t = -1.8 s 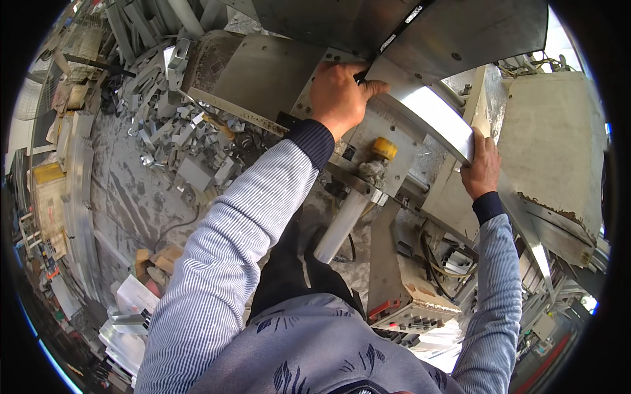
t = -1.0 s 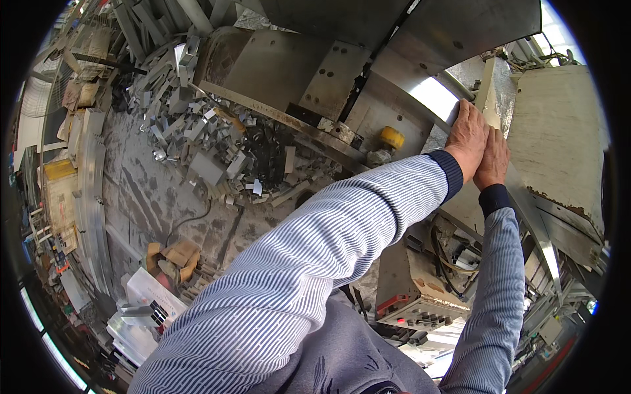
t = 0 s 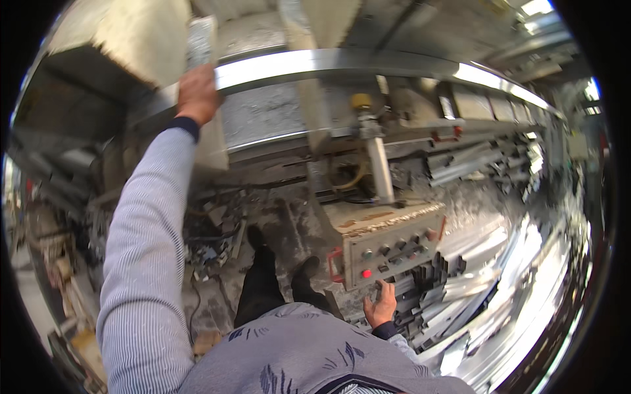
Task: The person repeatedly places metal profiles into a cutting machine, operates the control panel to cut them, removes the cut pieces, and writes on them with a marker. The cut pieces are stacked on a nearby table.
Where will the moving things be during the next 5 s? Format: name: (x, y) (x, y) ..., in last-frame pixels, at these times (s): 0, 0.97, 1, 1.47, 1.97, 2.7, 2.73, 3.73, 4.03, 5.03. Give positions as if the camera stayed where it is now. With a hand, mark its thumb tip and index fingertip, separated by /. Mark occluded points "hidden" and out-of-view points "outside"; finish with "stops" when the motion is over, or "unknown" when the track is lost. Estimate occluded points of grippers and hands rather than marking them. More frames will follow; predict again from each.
long aluminium profile stock: (380, 61) (447, 71) (447, 71) (448, 71) (341, 79) stops
left hand: (213, 90)/(211, 79) (203, 92)/(201, 72) (203, 92)/(201, 72) (204, 90)/(203, 73) (231, 134)/(219, 106) (283, 330)/(275, 324) (285, 327)/(277, 321) (278, 310)/(271, 305) (287, 301)/(279, 295) (287, 305)/(278, 299)
right hand: (368, 298)/(378, 281) (374, 274)/(382, 272) (373, 273)/(382, 272) (374, 268)/(382, 269) (370, 288)/(373, 281) (411, 262)/(420, 241) (410, 261)/(420, 240) (412, 252)/(421, 228) stops

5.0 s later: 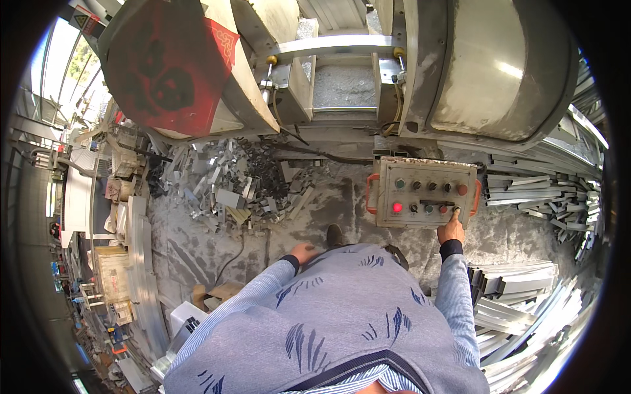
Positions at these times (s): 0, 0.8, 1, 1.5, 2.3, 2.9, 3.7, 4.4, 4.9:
left hand: (318, 253)/(312, 247) (317, 252)/(312, 246) (315, 253)/(309, 247) (312, 252)/(308, 246) (310, 252)/(305, 247) (310, 255)/(306, 249) (309, 257)/(306, 251) (303, 259)/(301, 253) (301, 268)/(297, 263)
right hand: (444, 228)/(459, 209) (443, 228)/(460, 209) (444, 228)/(460, 209) (444, 228)/(460, 208) (444, 229)/(460, 208) (445, 227)/(459, 208) (445, 226)/(459, 207) (446, 222)/(455, 207) (436, 201)/(440, 196)

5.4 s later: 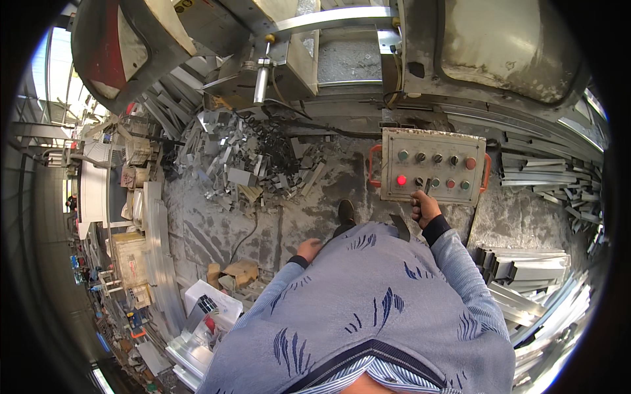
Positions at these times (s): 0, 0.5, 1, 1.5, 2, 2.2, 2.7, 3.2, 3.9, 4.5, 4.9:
short cut aluminium profile pair: (330, 18) (330, 18) (330, 18) (330, 18) (347, 15) outside (340, 249) (310, 321) (316, 299) (329, 282) (388, 235)
black marker pen: (425, 192) (419, 190) (418, 202) (426, 252) (366, 279) (362, 276) (358, 263) (339, 294) hidden hidden (275, 285)
left hand: (321, 245)/(319, 241) (324, 251)/(323, 248) (321, 225)/(318, 219) (337, 56)/(335, 40) (338, 25)/(340, 13) (335, 14)/outside (297, 221)/(342, 219) (292, 281)/(318, 282) (313, 257)/(323, 259) (317, 242)/(329, 244) (354, 222)/(377, 223)
right hand: (415, 193)/(414, 196) (415, 179)/(415, 186) (414, 187)/(414, 193) (440, 243)/(433, 241) (377, 278)/(370, 270) (371, 276)/(368, 268) (363, 264)/(364, 252) (337, 284)/(344, 277) (312, 264)/(308, 250) (301, 275)/(309, 278) (286, 286)/(296, 286)

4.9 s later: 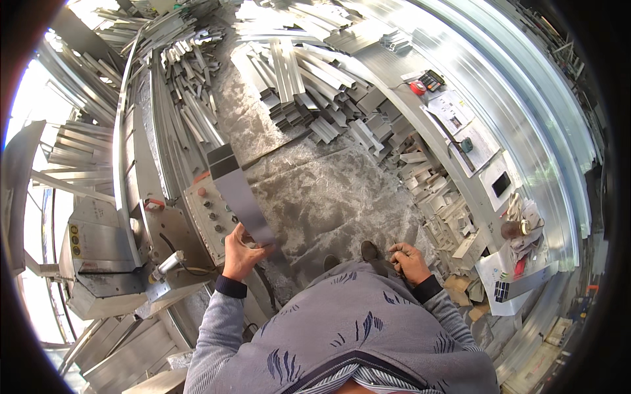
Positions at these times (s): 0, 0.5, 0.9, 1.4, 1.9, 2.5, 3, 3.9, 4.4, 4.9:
short cut aluminium profile pair: (251, 219) (272, 244) (292, 246) (289, 251) (290, 252) (292, 255) (295, 255) (295, 254) (298, 252) (296, 245)
black marker pen: (402, 264) (396, 242) (375, 234) (350, 247) (336, 247) (346, 238) (352, 236) (349, 251) (356, 242) (362, 236)
left hand: (273, 247)/(263, 231) (299, 256)/(297, 248) (326, 260)/(326, 249) (340, 250)/(337, 231) (340, 253)/(333, 231) (341, 250)/(327, 227) (337, 245)/(332, 226) (335, 256)/(339, 248) (339, 255)/(339, 242) (337, 255)/(337, 243)
right hand: (395, 254)/(390, 246) (379, 251)/(375, 226) (362, 231)/(353, 224) (342, 246)/(335, 240) (322, 244)/(319, 236) (335, 236)/(332, 233) (340, 233)/(339, 234) (338, 249)/(334, 247) (342, 241)/(341, 243) (352, 232)/(348, 234)

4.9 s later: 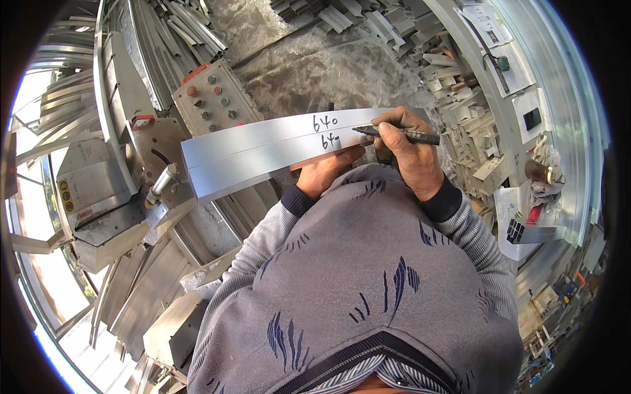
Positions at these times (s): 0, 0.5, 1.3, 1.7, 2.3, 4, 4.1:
short cut aluminium profile pair: (308, 141) (323, 120) (532, 198) (534, 262) (524, 238) hidden hidden
black marker pen: (397, 134) (445, 168) (486, 269) (507, 272) (503, 246) (472, 153) (466, 151)
black marker cap: hidden hidden (448, 146) hidden hidden (396, 131) (393, 131)
left hand: (360, 155)/(359, 139) (354, 152)/(358, 132) (446, 147)/(441, 143) (462, 166)/(453, 166) (465, 173)/(462, 175) (385, 127)/(392, 131) (378, 127)/(386, 130)
right hand: (385, 128)/(378, 129) (428, 165)/(435, 147) (484, 257)/(488, 255) (515, 262)/(509, 266) (510, 239)/(504, 241) (465, 151)/(463, 145) (458, 149)/(455, 142)

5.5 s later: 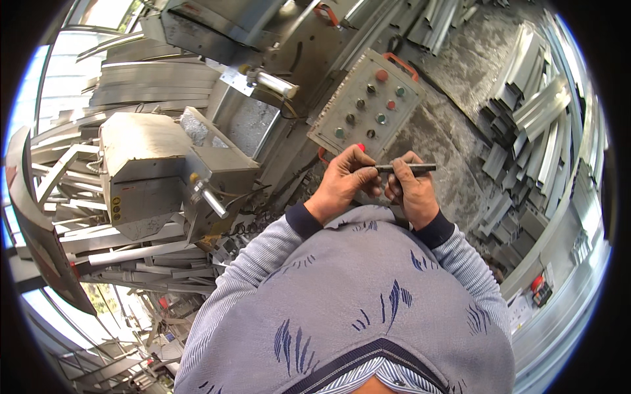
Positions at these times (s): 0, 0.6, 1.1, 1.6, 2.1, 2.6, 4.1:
long aluminium profile stock: (281, 15) (281, 15) outside outside outside (199, 32) (173, 93)
black marker pen: (406, 168) (437, 194) (440, 202) (443, 209) (445, 214) hidden hidden
left hand: (373, 169)/(369, 168) (260, 74)/(253, 74) (266, 40)/(260, 40) (245, 73)/(238, 74) (211, 150)/(206, 149) (232, 110)/(211, 95) (211, 137)/(201, 128)
right hand: (398, 160)/(397, 171) (433, 182)/(430, 186) (412, 266)/(409, 271) (437, 239)/(435, 244) (439, 204)/(437, 211) (438, 197)/(438, 205) (455, 144)/(461, 156)

